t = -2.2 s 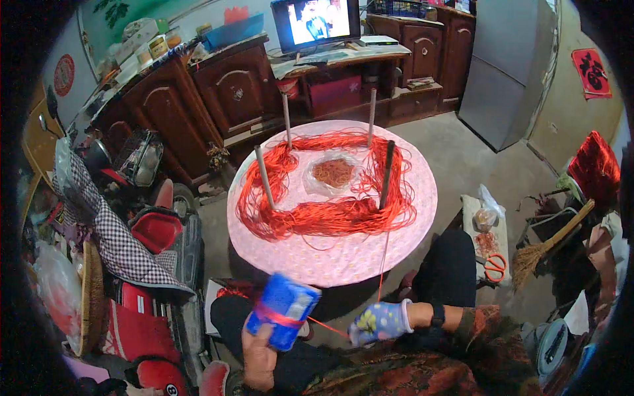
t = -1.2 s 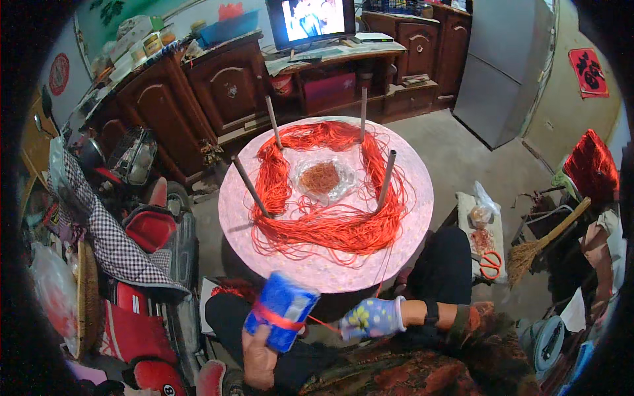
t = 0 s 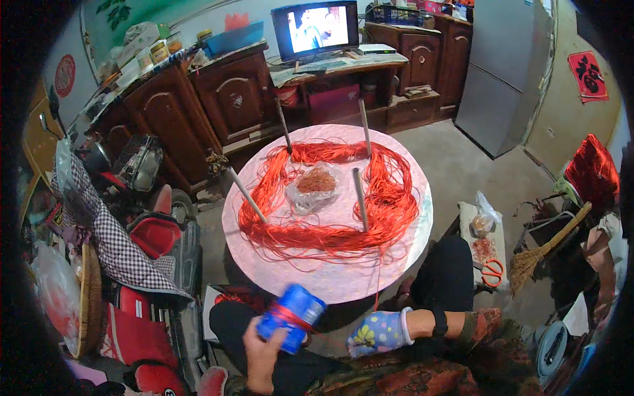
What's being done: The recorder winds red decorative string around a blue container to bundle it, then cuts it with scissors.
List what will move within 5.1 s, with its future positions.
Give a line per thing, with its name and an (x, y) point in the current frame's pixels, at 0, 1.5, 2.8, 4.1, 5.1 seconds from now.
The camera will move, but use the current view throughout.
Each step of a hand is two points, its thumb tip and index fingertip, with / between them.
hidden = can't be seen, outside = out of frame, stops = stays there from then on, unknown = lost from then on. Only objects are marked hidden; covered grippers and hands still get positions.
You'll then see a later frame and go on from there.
blue rectangular container: (292, 318) (313, 372) (270, 320) (318, 335) (334, 355)
skein of red string: (327, 234) (319, 227) (328, 242) (319, 244) (315, 257)
round pink turntable with four pegs: (328, 208) (328, 207) (328, 212) (318, 226) (312, 247)
left hand: (287, 336)/(274, 318) (285, 365)/(298, 339) (260, 335)/(265, 317) (313, 346)/(303, 329) (320, 355)/(323, 346)
right hand: (354, 347)/(352, 344) (345, 304)/(342, 304) (357, 341)/(355, 339) (347, 342)/(350, 338) (330, 337)/(334, 329)

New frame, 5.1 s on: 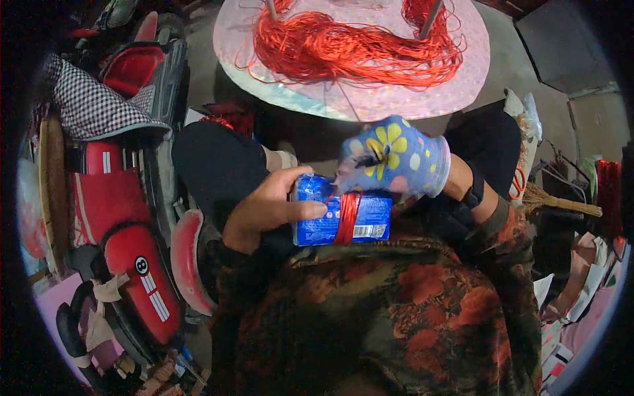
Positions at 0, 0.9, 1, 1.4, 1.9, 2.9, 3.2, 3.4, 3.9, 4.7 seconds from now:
blue rectangular container: (342, 213) (319, 236) (240, 250) (319, 182) (314, 156) (249, 133) (342, 221) (283, 148) (312, 231) (288, 150)
skein of red string: (352, 51) (359, 47) (358, 48) (375, 17) (369, 42) (368, 63) (368, 52) (368, 49) (375, 41) (360, 47)
round pink turntable with four pegs: (352, 35) (374, 12) (376, 15) (382, 1) (378, 8) (379, 21) (383, 15) (382, 21) (378, 18) (379, 12)
left hand: (324, 212)/(327, 194) (270, 222)/(294, 187) (201, 198)/(236, 167) (310, 198)/(301, 165) (305, 179)/(292, 153) (244, 153)/(242, 130) (306, 225)/(314, 189) (259, 178)/(265, 148) (277, 224)/(303, 184) (262, 176)/(271, 152)
right hand: (346, 185)/(352, 172) (371, 136)/(374, 127) (388, 133)/(388, 129) (385, 190)/(382, 181) (376, 205)/(372, 197) (376, 200)/(373, 197) (366, 154)/(362, 148) (374, 185)/(371, 178) (384, 148)/(377, 141) (372, 192)/(370, 191)

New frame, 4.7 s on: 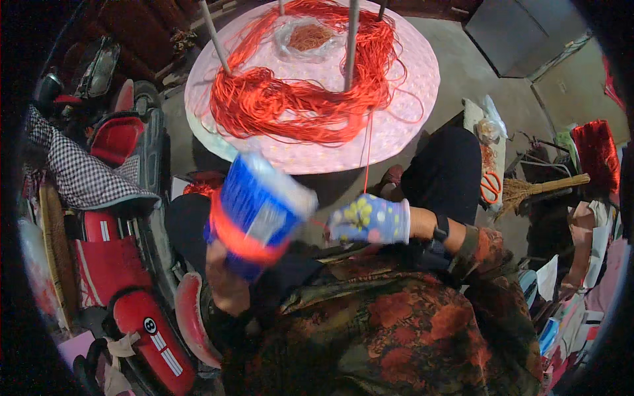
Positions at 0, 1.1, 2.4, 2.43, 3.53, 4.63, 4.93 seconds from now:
blue rectangular container: (258, 216) (282, 245) (294, 225) (296, 248) (262, 203) (238, 199) (314, 256)
skein of red string: (302, 111) (314, 112) (315, 108) (302, 110) (323, 115) (312, 104) (308, 93)
left hand: (239, 241)/(244, 220) (249, 255)/(263, 222) (275, 246)/(268, 221) (291, 256)/(282, 230) (236, 220)/(234, 199) (228, 226)/(233, 202) (294, 262)/(294, 238)
right hand: (337, 237)/(337, 236) (334, 230)/(331, 229) (334, 245)/(325, 244) (327, 235)/(318, 232) (342, 258)/(344, 250) (336, 222)/(331, 216) (326, 223)/(317, 215)

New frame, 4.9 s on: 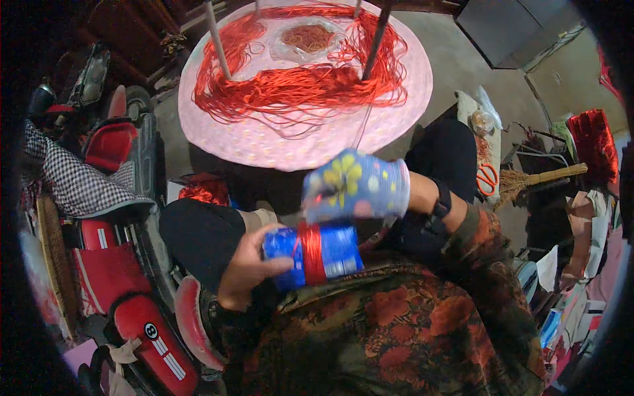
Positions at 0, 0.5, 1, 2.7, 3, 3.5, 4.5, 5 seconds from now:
blue rectangular container: (312, 254) (308, 250) (284, 225) (283, 216) (304, 285) (324, 262) (276, 211) (263, 198)
skein of red string: (302, 89) (309, 110) (301, 124) (299, 109) (299, 113) (302, 91) (299, 119) (302, 134)
round pink turntable with four pegs: (306, 69) (304, 76) (301, 83) (304, 73) (303, 73) (306, 72) (286, 114) (290, 117)
left hand: (292, 261)/(292, 237) (293, 253)/(287, 226) (279, 242)/(271, 219) (270, 233)/(256, 209) (275, 275)/(289, 243) (298, 271)/(296, 238) (266, 222)/(260, 207) (247, 218)/(249, 200)
right hand: (323, 221)/(313, 213) (318, 239)/(321, 226) (324, 247)/(321, 237) (327, 247)/(333, 236) (323, 197)/(320, 192) (328, 220)/(322, 210) (341, 250)/(340, 241) (345, 254)/(338, 249)

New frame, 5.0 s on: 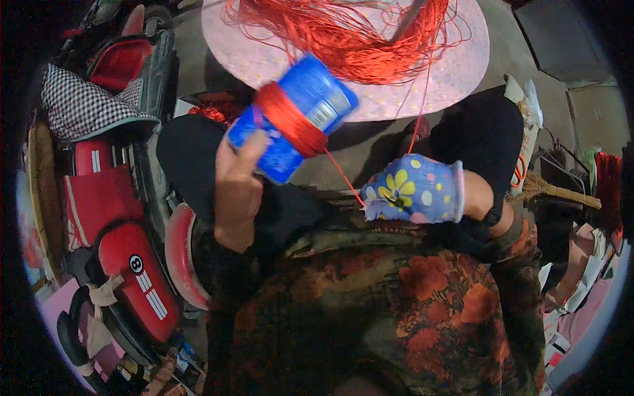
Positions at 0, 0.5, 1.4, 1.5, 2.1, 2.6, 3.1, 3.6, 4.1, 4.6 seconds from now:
blue rectangular container: (292, 119) (296, 130) (327, 148) (343, 184) (316, 138) (271, 109) (285, 121) (307, 181) (341, 213) (321, 152)
skein of red string: (357, 54) (350, 36) (373, 38) (363, 44) (354, 34) (352, 28) (351, 22) (371, 38) (365, 38) (357, 51)
left hand: (268, 140)/(272, 120) (230, 142)/(264, 117) (306, 154)/(302, 136) (323, 178)/(322, 157) (296, 152)/(286, 129) (224, 134)/(238, 107) (233, 160)/(258, 121) (250, 185)/(272, 151) (303, 207)/(320, 173) (312, 162)/(303, 141)
right hand: (379, 205)/(370, 198) (374, 182)/(367, 174) (373, 187)/(379, 170) (369, 166)/(376, 150) (373, 193)/(377, 179) (375, 195)/(371, 189) (368, 175)/(371, 171) (377, 143)/(373, 140) (372, 135)/(370, 131) (373, 182)/(377, 167)

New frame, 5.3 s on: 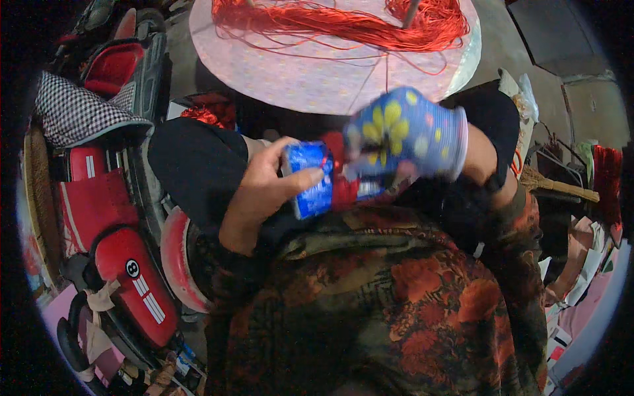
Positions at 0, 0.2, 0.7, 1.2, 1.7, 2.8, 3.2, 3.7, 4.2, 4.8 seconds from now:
blue rectangular container: (330, 178) (328, 225) (316, 161) (245, 119) (337, 211) (319, 179) (286, 120) (263, 135) (322, 187) (307, 213)
skein of red string: (347, 25) (369, 31) (361, 36) (348, 36) (340, 14) (364, 23) (349, 36) (354, 22) (352, 25) (352, 36)
round pink turntable with four pegs: (335, 28) (349, 25) (344, 23) (340, 18) outside outside (360, 1) (357, 3) (342, 20) (337, 20)
left hand: (316, 170)/(314, 152) (268, 229)/(297, 203) (307, 158)/(302, 144) (207, 159)/(232, 129) (304, 208)/(319, 175) (305, 180)/(300, 149) (253, 143)/(263, 122) (248, 153)/(265, 118) (274, 176)/(291, 138) (275, 195)/(283, 172)
right hand: (362, 172)/(367, 157) (372, 126)/(370, 119) (363, 172)/(366, 159) (375, 163)/(372, 162) (365, 124)/(360, 118) (365, 179)/(364, 167) (370, 191)/(366, 183) (369, 161)/(365, 161) (364, 133)/(363, 137) (371, 142)/(367, 143)

